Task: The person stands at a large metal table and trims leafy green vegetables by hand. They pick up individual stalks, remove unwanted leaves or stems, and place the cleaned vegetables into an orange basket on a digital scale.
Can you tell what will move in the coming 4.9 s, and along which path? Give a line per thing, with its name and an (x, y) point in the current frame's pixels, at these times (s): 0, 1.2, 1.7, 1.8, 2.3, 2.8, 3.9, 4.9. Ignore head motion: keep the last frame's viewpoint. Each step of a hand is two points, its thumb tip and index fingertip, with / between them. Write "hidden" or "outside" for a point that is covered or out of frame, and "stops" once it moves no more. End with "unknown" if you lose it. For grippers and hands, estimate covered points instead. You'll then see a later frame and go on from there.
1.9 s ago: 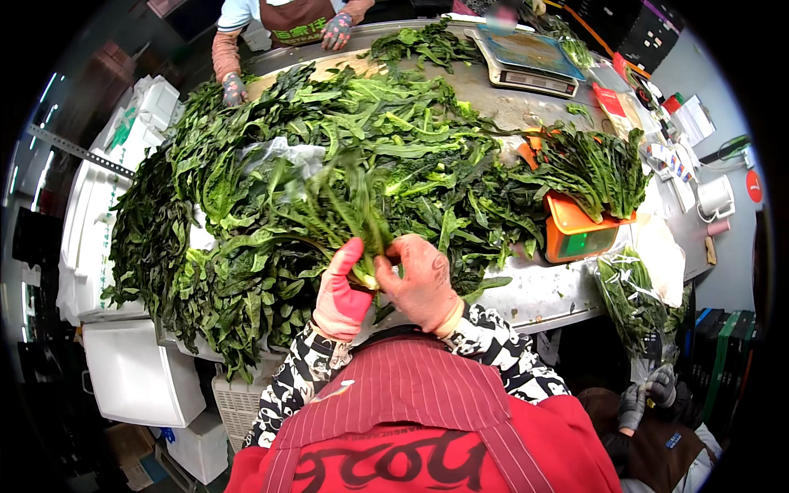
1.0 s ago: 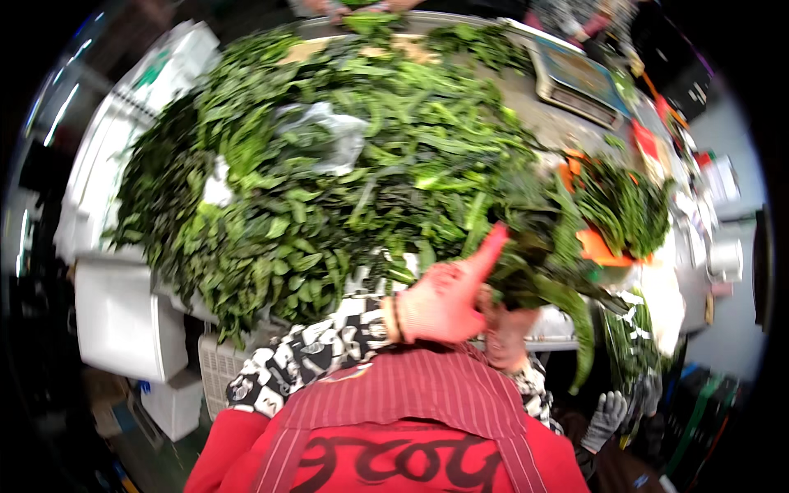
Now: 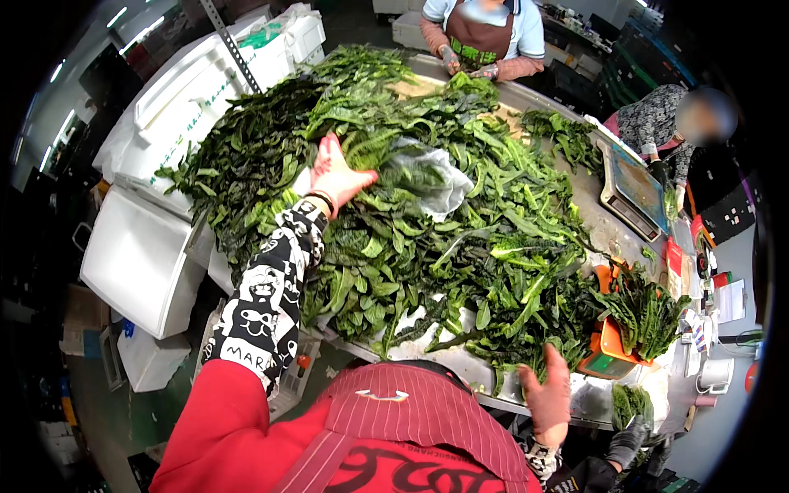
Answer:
pair of green lettuce stalks: (367, 145) (488, 268) (477, 270) (483, 278) (474, 274) (476, 277) (472, 274) (463, 256)
left hand: (366, 172)/(325, 134) (449, 307)/(476, 291) (458, 294)/(478, 295) (454, 287)/(478, 292) (445, 276)/(479, 279) (460, 299)/(486, 291) (457, 282)/(485, 279) (474, 293)/(480, 293)
right hand: (523, 369)/(549, 345) (478, 303)/(491, 301) (495, 312)/(499, 296) (515, 314)/(507, 298) (501, 320)/(487, 315) (503, 316)/(492, 313) (509, 306)/(498, 305) (514, 302)/(505, 304)

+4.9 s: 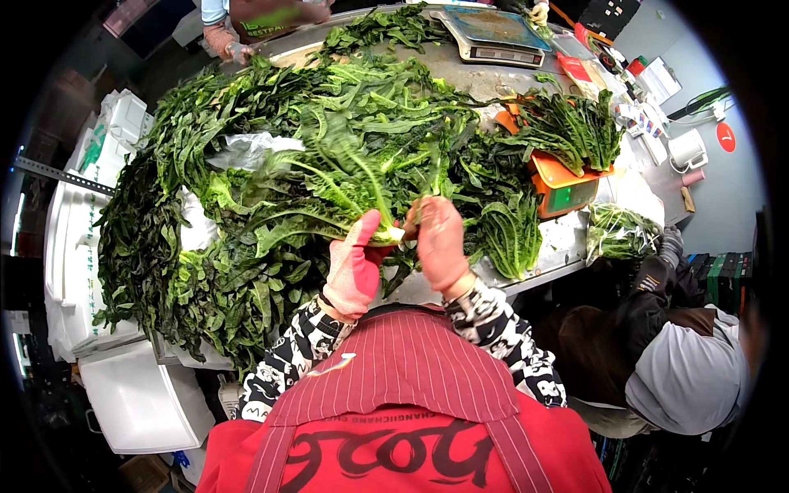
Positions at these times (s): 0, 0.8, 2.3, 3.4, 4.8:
pair of green lettuce stalks: (339, 197) (379, 175) (451, 202) (523, 213) (544, 234)
green lettuce stalk: hidden hidden hidden (219, 212) (335, 160)
left hand: (373, 221)/(382, 217) (369, 215)/(396, 214) (443, 289)/(432, 220) (324, 221)/(323, 217) (269, 245)/(249, 231)
right hand: (421, 202)/(416, 209) (413, 222)/(405, 224) (432, 258)/(469, 207) (527, 238)/(555, 213) (370, 186)/(376, 165)

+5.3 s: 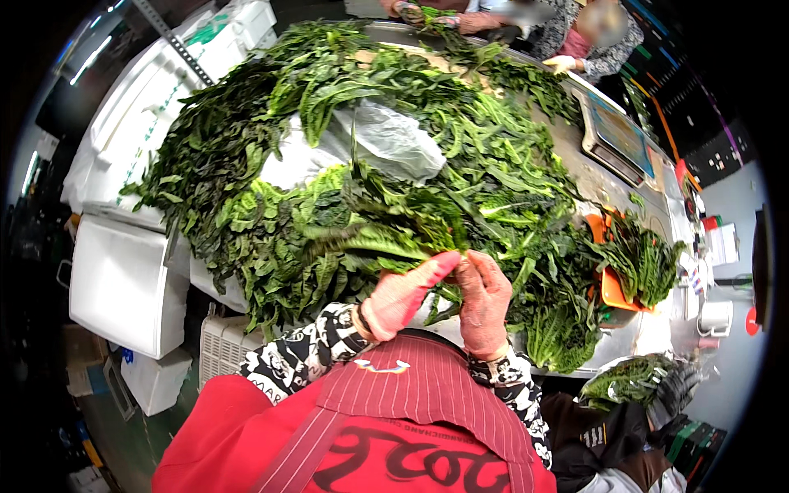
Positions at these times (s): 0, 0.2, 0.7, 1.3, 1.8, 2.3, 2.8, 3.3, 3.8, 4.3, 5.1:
green lettuce stalk: (394, 240) (386, 265) (281, 274) (295, 272) (367, 252) (429, 229) (426, 225) (431, 230) (457, 215) (506, 288) (533, 314)
green lettuce stalk: hidden hidden (346, 190) (353, 179) (494, 173) (475, 229) (482, 232) (478, 221) (493, 232) (527, 297) (539, 323)
left hand: (444, 259)/(453, 246) (460, 273)/(462, 242) (318, 257)/(332, 238) (342, 267)/(358, 255) (399, 270)/(416, 264) (444, 234)/(488, 238) (454, 235)/(475, 236) (463, 255)/(476, 257) (447, 248)/(466, 250) (482, 337)/(484, 339) (516, 330)/(515, 334)
right hand: (454, 265)/(455, 252) (472, 252)/(464, 244) (367, 159)/(386, 146) (368, 168)/(382, 138) (520, 198)/(545, 154) (483, 281)/(487, 265) (482, 283)/(515, 266) (485, 271)/(496, 271) (504, 253)/(517, 231) (489, 335)/(558, 311) (561, 361)/(567, 365)

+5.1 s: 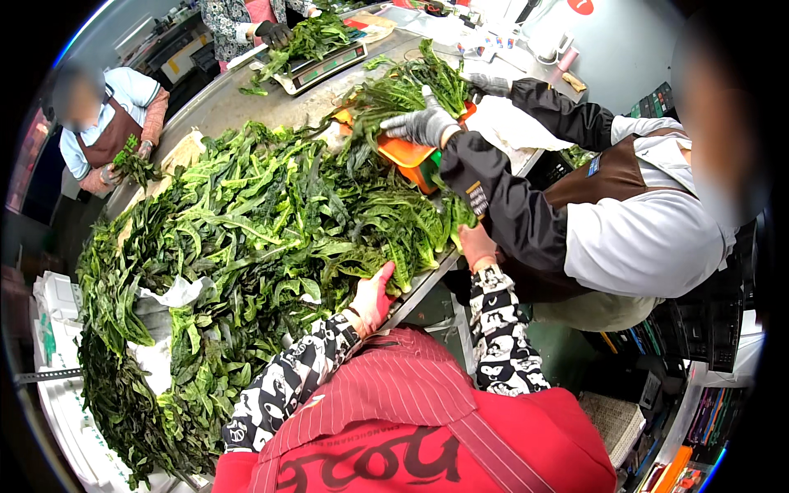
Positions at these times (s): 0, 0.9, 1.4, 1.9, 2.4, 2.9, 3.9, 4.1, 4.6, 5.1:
small bunch of green lettuce: (413, 237) (415, 224) (431, 103) (414, 102) (398, 102) (409, 104) stops
pair of green lettuce stalks: (451, 222) (440, 202) (480, 76) (435, 77) (413, 78) (430, 81) stops
green lettuce stalk: (370, 253) (387, 238) (388, 92) (397, 86) (393, 100) (397, 119) (397, 119) (397, 119) hidden hidden
green lettuce stalk: (388, 246) (400, 229) (407, 85) (411, 87) (406, 101) (408, 114) (408, 114) (408, 114) hidden hidden
left hand: (389, 267)/(396, 267) (416, 255)/(413, 259) (438, 156)/(426, 142) (400, 122)/(390, 136) (398, 140)/(394, 151) (395, 179)/(384, 195) (392, 296)/(403, 288) (402, 305)/(401, 297) (349, 307)/(352, 308) (290, 353)/(291, 343)
right hand: (459, 230)/(470, 223) (430, 229)/(434, 219) (497, 115)/(484, 100) (431, 96)/(442, 81) (419, 97)/(427, 77) (424, 88)/(430, 75) (423, 136)/(415, 127) (358, 217)/(336, 206) (309, 181)/(284, 181) (177, 305)/(176, 307)

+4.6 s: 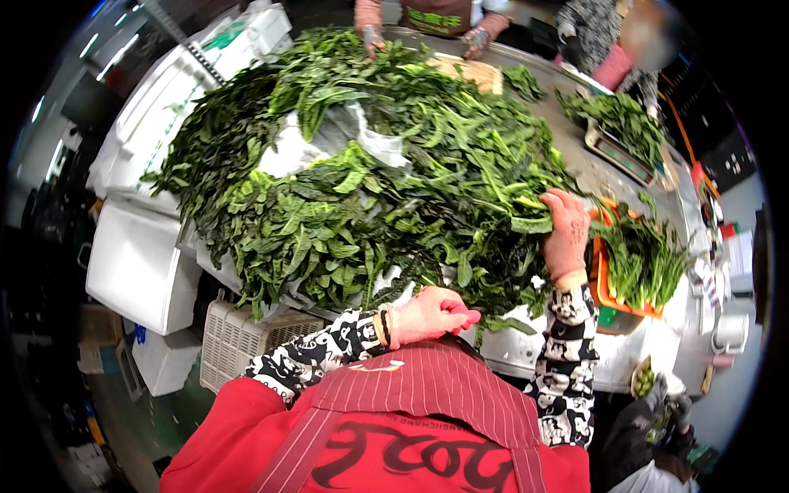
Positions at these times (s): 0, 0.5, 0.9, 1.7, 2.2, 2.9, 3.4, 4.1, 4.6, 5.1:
leafy lettuce head: (357, 173) (357, 173) (351, 192) (476, 204) (457, 202) (467, 205) (462, 219) (610, 213) (651, 248) (649, 255)
left hand: (469, 321)/(466, 324) (397, 290)/(407, 285) (365, 287)/(375, 281) (456, 208)/(484, 215) (470, 242)/(481, 244) (485, 240)/(490, 233) (489, 252)/(489, 239) (538, 262)/(542, 230) (503, 288)/(509, 281) (447, 317)/(470, 293)
right hand: (552, 220)/(543, 198) (369, 150)/(364, 150) (348, 158)/(363, 148) (502, 272)/(503, 256) (508, 260)/(495, 266) (472, 266)/(512, 236) (518, 256)/(516, 255) (615, 272)/(644, 249) (665, 279)/(673, 263) (531, 289)/(536, 280)

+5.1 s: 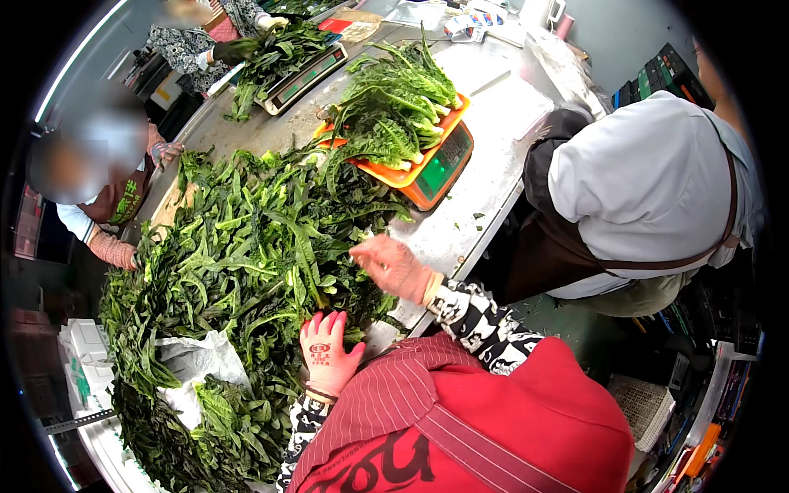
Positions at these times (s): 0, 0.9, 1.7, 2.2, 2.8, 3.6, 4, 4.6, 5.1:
large bunch of lettuce stalks: (228, 419) (228, 419) (228, 419) (255, 409) (255, 418) (189, 305) (224, 304) stops
long-leaved lettuce stalks: hidden hidden hidden hidden hidden hidden (258, 310) (238, 340) (239, 319)
left hand: (360, 344)/(345, 316) (279, 333)/(271, 325) (220, 392)/(214, 388) (212, 403)/(205, 410) (218, 394)/(218, 402) (247, 338)/(225, 331) (290, 345)/(270, 341) (259, 368)/(255, 340) (251, 330)/(266, 305)
right hand: (361, 262)/(354, 254) (316, 265)/(301, 218) (256, 278)/(231, 248) (213, 400)/(211, 370) (234, 418)/(231, 393) (252, 316)/(222, 312) (340, 280)/(322, 268) (300, 296)/(294, 249) (284, 333)/(279, 321)

